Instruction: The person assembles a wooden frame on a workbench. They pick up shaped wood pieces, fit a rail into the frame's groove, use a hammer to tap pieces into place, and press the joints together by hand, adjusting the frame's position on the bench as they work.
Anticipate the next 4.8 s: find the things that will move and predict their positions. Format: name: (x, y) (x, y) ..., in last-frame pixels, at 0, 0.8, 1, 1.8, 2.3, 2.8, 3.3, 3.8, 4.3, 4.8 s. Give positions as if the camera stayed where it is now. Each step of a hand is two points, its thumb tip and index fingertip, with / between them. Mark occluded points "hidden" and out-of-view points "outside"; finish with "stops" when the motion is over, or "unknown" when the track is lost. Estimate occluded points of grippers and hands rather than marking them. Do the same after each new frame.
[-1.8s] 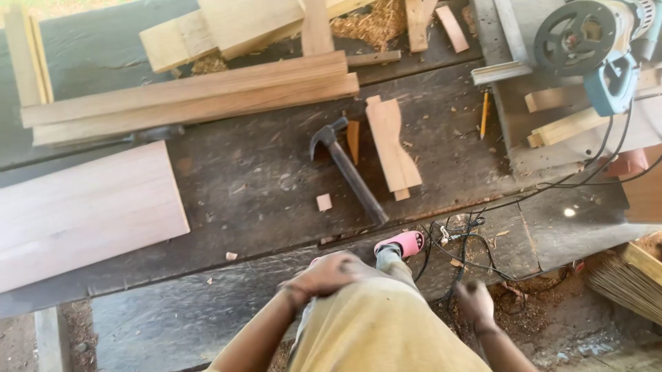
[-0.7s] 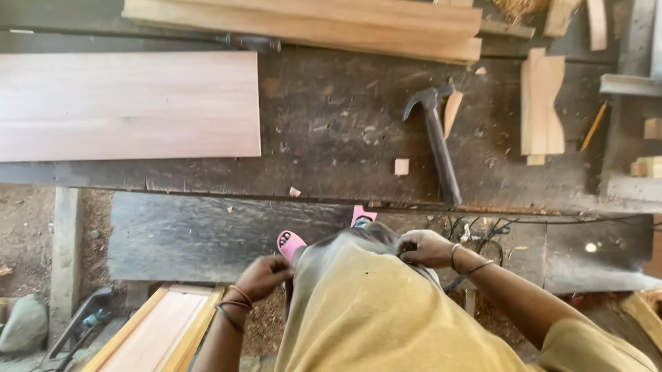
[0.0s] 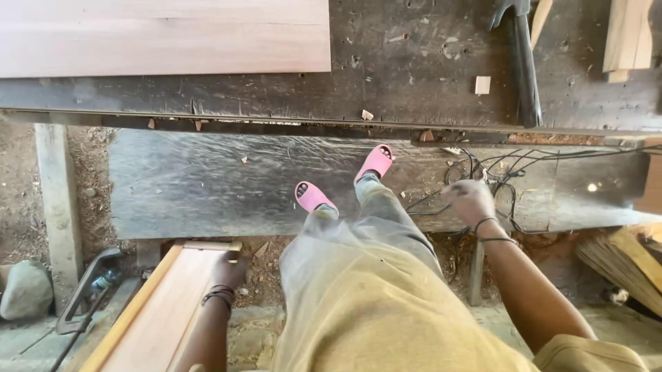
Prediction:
wide flat wooden panel: (160, 36) (160, 36) (160, 36) (160, 36) (160, 36) (160, 36) (160, 36) (160, 36) outside outside
left hand: (247, 261)/(244, 253) (297, 238)/(300, 231) (253, 207)/(258, 209) (213, 201)/(212, 205) (271, 203)/(264, 203) (247, 189)/(239, 190) (197, 177)/(192, 180) (110, 64)/(66, 30) outside outside
right hand: (449, 196)/(444, 193) (372, 238)/(367, 232) (416, 164)/(409, 165) (431, 122)/(431, 125) (383, 109)/(388, 94) outside outside outside (321, 29)/(327, 33) outside

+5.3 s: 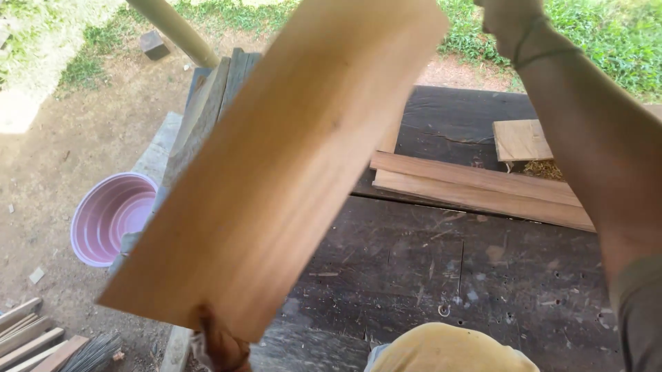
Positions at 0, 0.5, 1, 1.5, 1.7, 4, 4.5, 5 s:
wide flat wooden panel: (266, 199) (144, 147) (180, 124) (189, 140) (193, 137) hidden hidden hidden
chisel with dark handle: (546, 169) (559, 204) (503, 246) (497, 258) (497, 257) outside outside outside
right hand: (479, 16)/(474, 4) (526, 227)/(523, 231) (485, 272)/(485, 274) (478, 285)/(482, 287) (478, 286)/(482, 288) outside outside outside

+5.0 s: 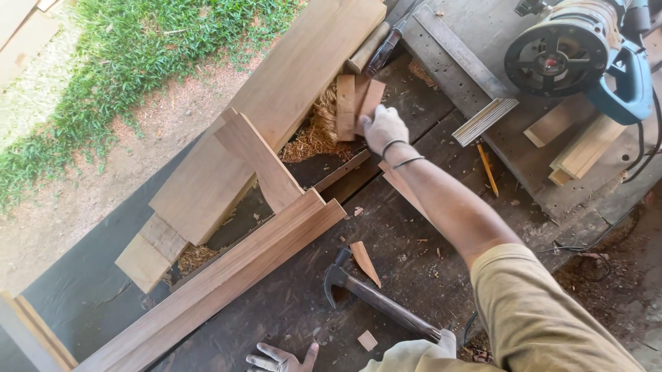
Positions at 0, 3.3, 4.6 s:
yellow pencil: (487, 169) (491, 150) (447, 129)
small tan wood slat: (345, 106) (348, 93) (348, 93)
left hand: (314, 344)/(259, 345) (305, 337)/(255, 336) (292, 325)/(262, 327)
right hand: (361, 116)/(377, 115) (487, 168)/(497, 162) (442, 141)/(445, 137)

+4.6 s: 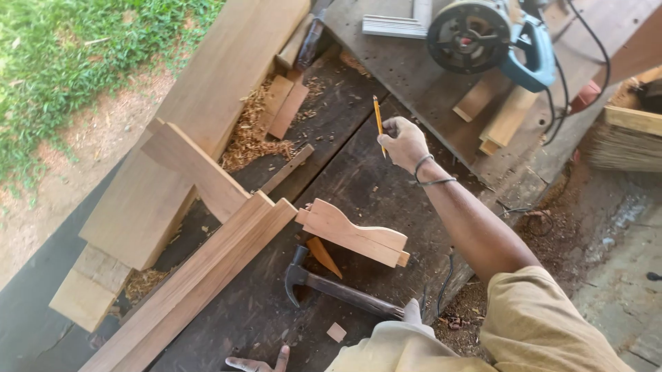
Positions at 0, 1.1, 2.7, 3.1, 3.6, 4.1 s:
yellow pencil: (380, 124) (574, 245) hidden hidden hidden hidden
small square wood block: (336, 332) (336, 332) (336, 332) (336, 332) (309, 367) outside
wedge-shaped wood offcut: (324, 256) (324, 256) (324, 256) (324, 256) (324, 256) (304, 233)
left hand: (263, 339)/(234, 345) (278, 313)/(216, 321) (310, 367)/outside (320, 335)/(290, 340) (320, 353)/(302, 348) outside
right hand: (380, 136)/(382, 131) (571, 244)/(567, 241) unknown

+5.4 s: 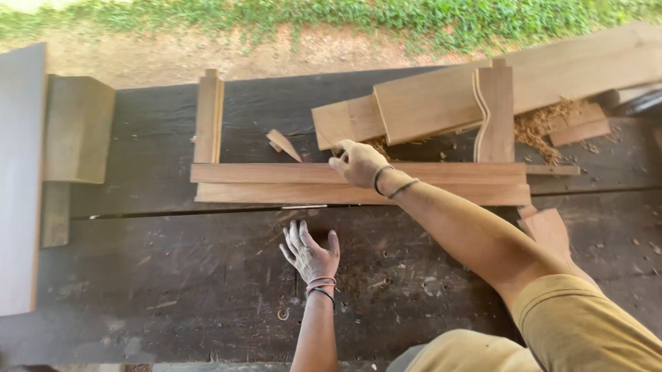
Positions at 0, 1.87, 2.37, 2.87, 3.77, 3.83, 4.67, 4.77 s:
curved wood pieces with tenons: (548, 232) (548, 232) (548, 232) (548, 232) (581, 255) (583, 251) outside outside
grooved wooden frame assembly: (336, 173) (336, 173) (336, 173) (336, 173) (336, 173) (336, 173) (369, 169) (361, 166)
right hand: (336, 161)/(343, 150) outside outside outside (595, 306)/(630, 274) (596, 304)/(631, 276) (636, 371)/outside outside

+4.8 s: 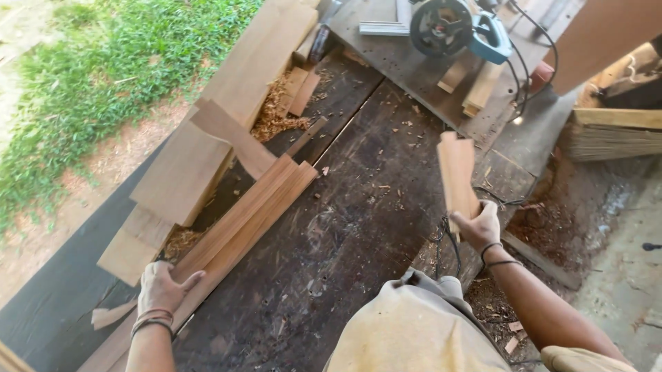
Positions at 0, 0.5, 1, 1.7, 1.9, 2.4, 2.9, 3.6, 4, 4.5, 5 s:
curved wood pieces with tenons: (458, 181) (505, 126) (500, 120) (509, 120) (515, 129) (469, 111) (267, 98) (203, 150) stops
grooved wooden frame assembly: (191, 263) (210, 254) (211, 258) (216, 255) (215, 259) (244, 297) (292, 341) (265, 335) (264, 333) (262, 339) (256, 357)
left hand: (205, 274)/(172, 269) (201, 283)/(165, 279) (204, 291)/(168, 289) (206, 294)/(177, 281) (205, 300)/(175, 288) (232, 334)/(201, 326) outside/(255, 367) (287, 337)/(261, 328) (283, 330)/(262, 323) (280, 329)/(257, 321) (282, 342)/(261, 338)
right hand: (453, 213)/(481, 204) (484, 152)/(518, 155) (477, 145)/(507, 146) (492, 147)/(520, 144) (498, 158)/(521, 157) (458, 149)/(483, 134) (298, 119)/(290, 87) (302, 145)/(276, 146) (369, 235)/(344, 218) (416, 147)/(433, 124) (454, 111)/(462, 117)

